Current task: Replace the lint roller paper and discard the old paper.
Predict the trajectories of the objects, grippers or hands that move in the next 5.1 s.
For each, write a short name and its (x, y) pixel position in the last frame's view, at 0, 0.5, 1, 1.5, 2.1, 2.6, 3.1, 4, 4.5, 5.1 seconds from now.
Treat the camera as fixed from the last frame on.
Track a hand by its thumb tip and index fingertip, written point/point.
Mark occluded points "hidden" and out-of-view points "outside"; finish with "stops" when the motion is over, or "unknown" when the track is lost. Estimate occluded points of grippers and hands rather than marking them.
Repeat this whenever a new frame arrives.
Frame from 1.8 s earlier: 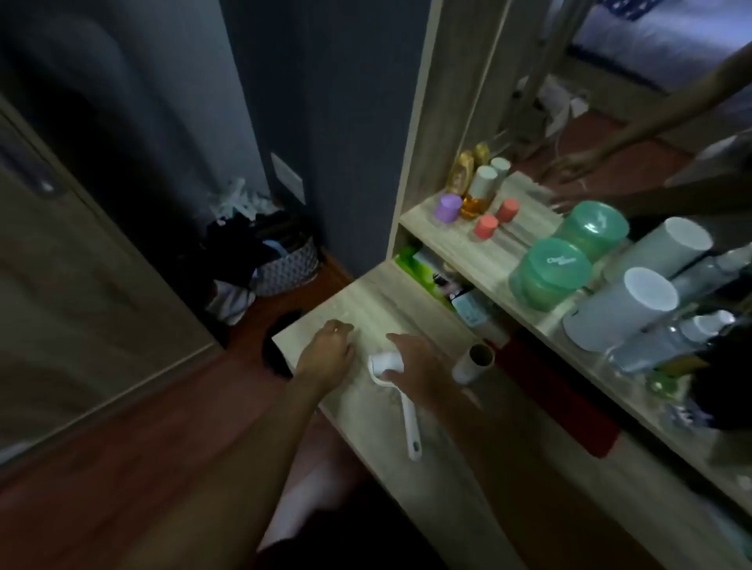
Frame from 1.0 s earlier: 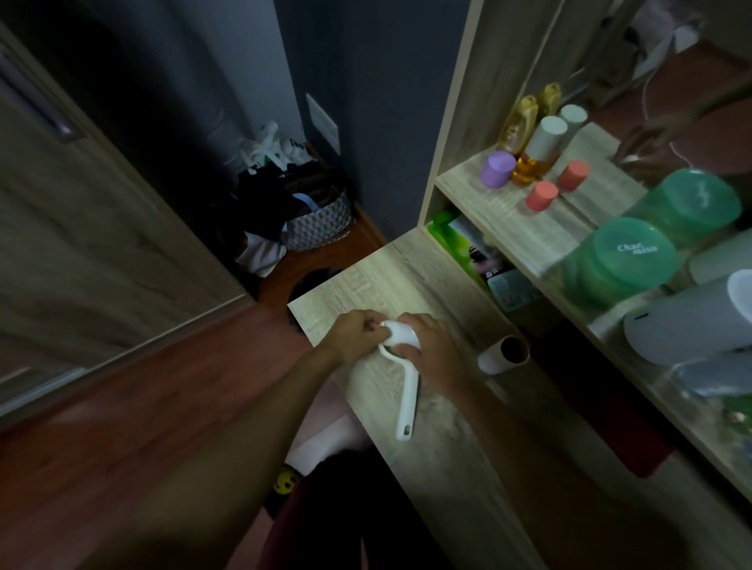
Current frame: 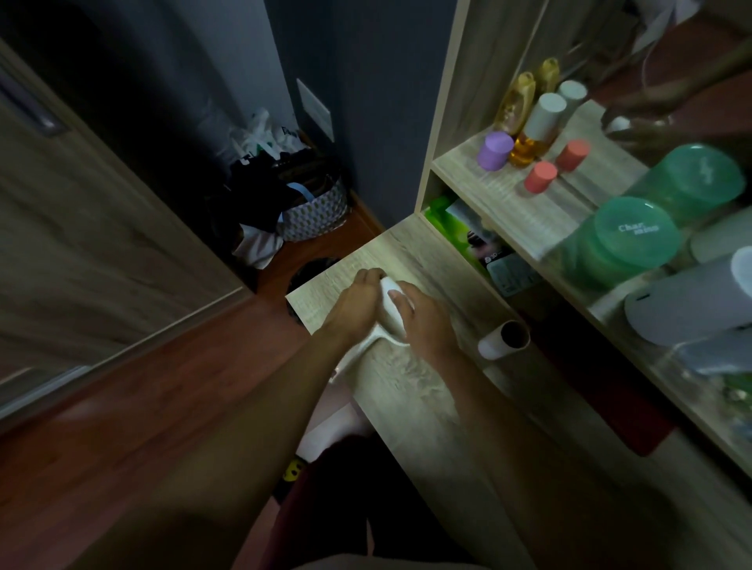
white lint roller handle: (376, 334) (387, 321) (387, 310) (398, 311) (393, 311) (387, 301) (389, 306) (385, 307) (385, 310) (380, 305)
old white lint paper roll: (395, 303) (411, 300) (421, 297) (432, 299) (430, 303) (426, 284) (426, 293) (422, 288) (413, 282) (461, 272)
left hand: (378, 301)/(380, 271) (397, 281)/(405, 267) (404, 266)/(417, 267) (416, 267)/(428, 270) (417, 265)/(425, 272) (408, 254)/(415, 262) (407, 259)/(419, 263) (418, 253)/(424, 265) (405, 248)/(406, 269) (378, 244)/(381, 263)
right hand: (395, 289)/(394, 284) (418, 283)/(412, 285) (416, 284)/(416, 280) (429, 288)/(429, 283) (428, 292)/(423, 290) (413, 269)/(419, 263) (419, 272)/(413, 281) (408, 288)/(419, 277) (401, 284)/(403, 287) (444, 269)/(467, 273)

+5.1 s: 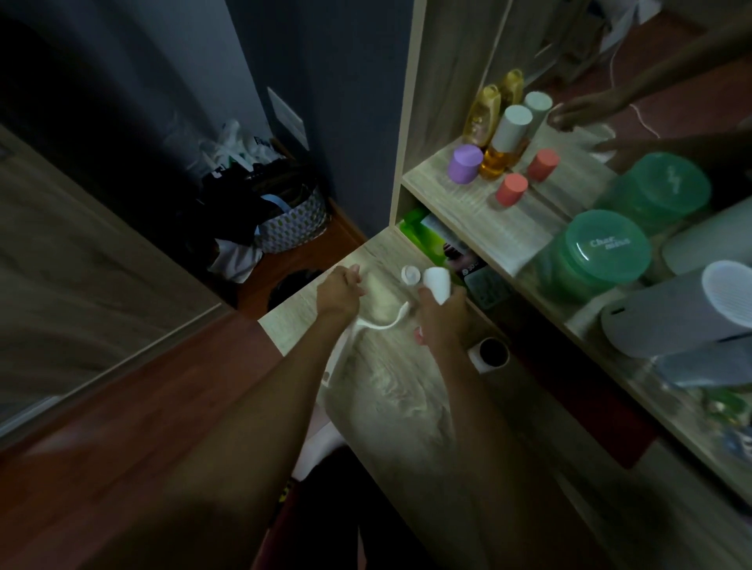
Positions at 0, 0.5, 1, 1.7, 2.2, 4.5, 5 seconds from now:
old white lint paper roll: (437, 289) (428, 294) (419, 316) (369, 304) (344, 309) hidden (317, 319)
round white end cap: hidden hidden hidden (415, 356) (412, 339) hidden hidden
left hand: (351, 262)/(356, 280) (358, 277)/(346, 292) (350, 273)/(326, 277) (352, 279)/(350, 286) (322, 287)/(320, 297) unknown
right hand: (419, 287)/(443, 288) (411, 292)/(436, 282) (401, 313)/(419, 305) (412, 305)/(396, 322) (407, 331)/(409, 327) (296, 322)/(321, 320) (289, 321)/(316, 319)

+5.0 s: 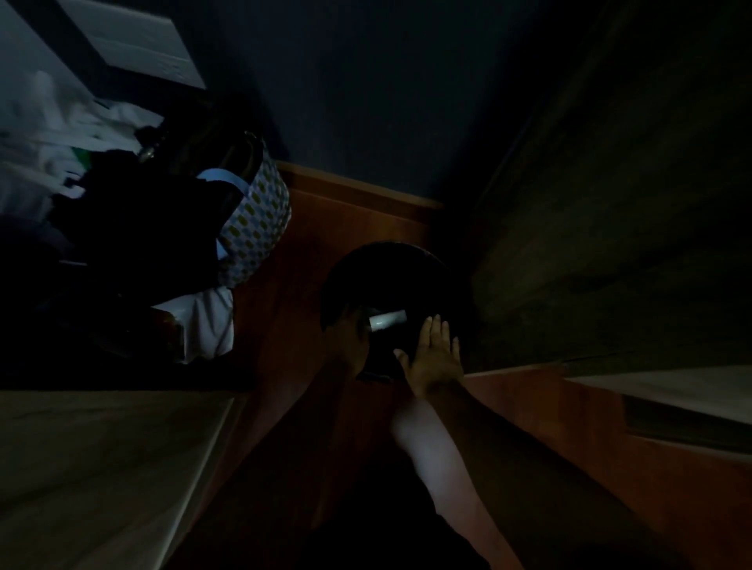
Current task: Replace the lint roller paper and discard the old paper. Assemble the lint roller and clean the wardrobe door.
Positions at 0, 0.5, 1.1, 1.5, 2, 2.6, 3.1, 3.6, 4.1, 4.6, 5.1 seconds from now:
left hand: (363, 319)/(355, 296) outside/(150, 29) unknown
right hand: (399, 346)/(432, 316) (381, 193)/(497, 73) unknown

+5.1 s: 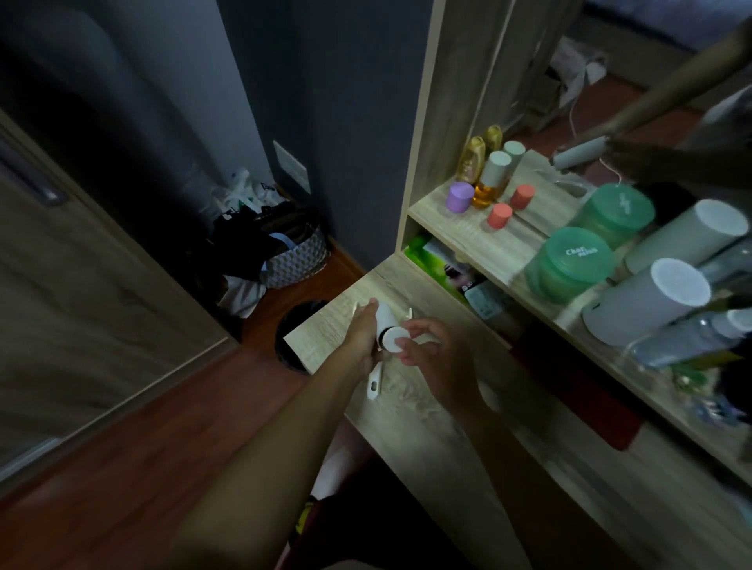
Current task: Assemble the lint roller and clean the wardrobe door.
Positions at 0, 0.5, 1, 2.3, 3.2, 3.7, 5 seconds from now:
white lint roller handle: (377, 367) (377, 367) (377, 367) (429, 337) (434, 331) (431, 326) (440, 334)
new white lint paper roll: (387, 323) (388, 323) (385, 325) (392, 315) (396, 306) (400, 310) (416, 309)
round white end cap: hidden hidden hidden (397, 286) (404, 277) (411, 282) (435, 281)
left hand: (373, 299)/(384, 307) (377, 297)/(399, 319) (372, 304)/(400, 325) (380, 292)/(399, 303) (382, 280)/(400, 295) (394, 286)/(409, 286) (421, 282)/(432, 273)
right hand: (401, 336)/(405, 326) (394, 342)/(397, 327) (389, 341)/(391, 327) (388, 362)/(419, 319) (387, 360)/(425, 312) (398, 326)/(429, 284) (442, 279)/(427, 291)

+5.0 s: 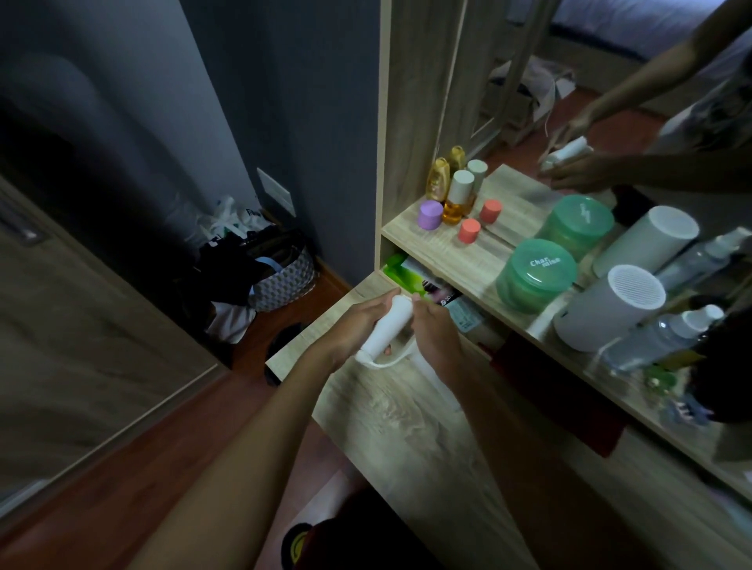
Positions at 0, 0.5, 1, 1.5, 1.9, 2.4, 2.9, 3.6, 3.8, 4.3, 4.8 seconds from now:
white lint roller handle: (414, 350) (409, 354) (384, 340) (303, 314) (138, 269) (2, 202) (36, 204) (2, 213) outside outside outside
new white lint paper roll: (385, 328) (385, 331) (359, 323) (281, 288) (111, 249) outside (19, 181) outside outside outside outside
round white end cap: (365, 356) (364, 362) (346, 355) (211, 315) (84, 278) outside outside outside outside outside outside
round white end cap: (404, 299) (400, 303) (370, 296) (296, 267) (134, 223) (12, 158) (47, 163) (9, 170) outside outside outside
wooden sliding wardrobe door: (76, 347) (76, 347) (76, 347) (76, 347) (76, 347) (76, 347) outside outside outside outside outside
left hand: (392, 301)/(403, 290) (384, 305)/(401, 296) (355, 297)/(364, 295) (267, 311)/(259, 279) (62, 273)/(51, 244) outside outside outside outside outside outside
right hand: (413, 296)/(400, 308) (409, 302)/(397, 309) (356, 344)/(382, 295) (297, 323)/(303, 271) (139, 280)/(131, 247) (9, 220)/(11, 165) (29, 215)/(63, 176) outside/(28, 179) outside outside outside

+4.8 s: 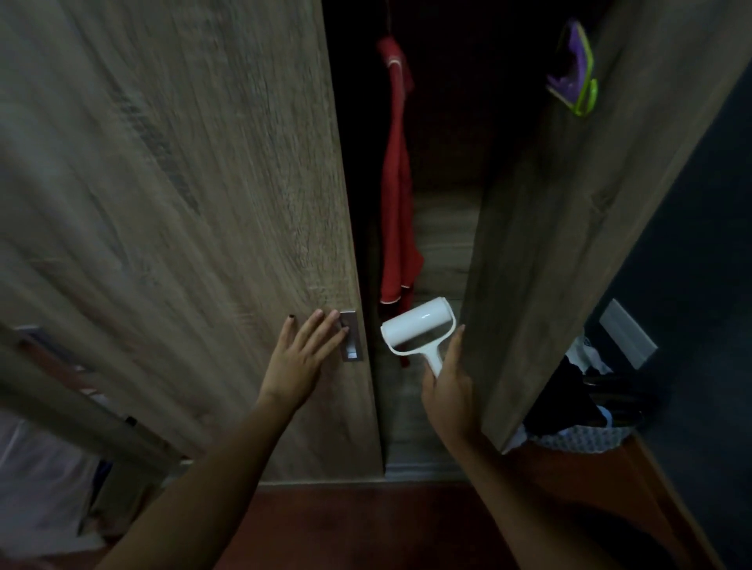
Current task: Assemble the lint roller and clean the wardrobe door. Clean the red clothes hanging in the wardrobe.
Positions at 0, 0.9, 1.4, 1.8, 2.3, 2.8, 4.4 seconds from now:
white lint roller handle: (430, 350) (333, 356) (365, 322) (453, 257) (432, 226) (379, 164) (378, 210)
new white lint paper roll: (416, 322) (314, 333) (347, 287) (436, 229) (410, 203) (354, 135) (356, 185)
round white end cap: (384, 334) (285, 354) (309, 304) (407, 238) (388, 214) (327, 143) (330, 198)
round white end cap: (448, 309) (341, 313) (383, 269) (465, 219) (433, 191) (383, 124) (381, 171)
wooden sliding wardrobe door: (194, 235) (26, 261) (5, 228) stops
red polo shirt on a hanger: (398, 200) (398, 200) (398, 200) (398, 200) (348, 209) (353, 205) (342, 210)
left hand: (312, 364)/(339, 324) (199, 381)/(209, 329) (252, 332)/(249, 295) (367, 202)/(336, 164) (303, 240)/(304, 242) (293, 206)/(284, 236) (280, 242)/(262, 238)
right hand: (426, 362)/(460, 329) (323, 366)/(340, 369) (352, 335)/(359, 335) (439, 267)/(438, 278) (420, 235)/(430, 256) (365, 171)/(370, 192) (370, 222)/(375, 232)

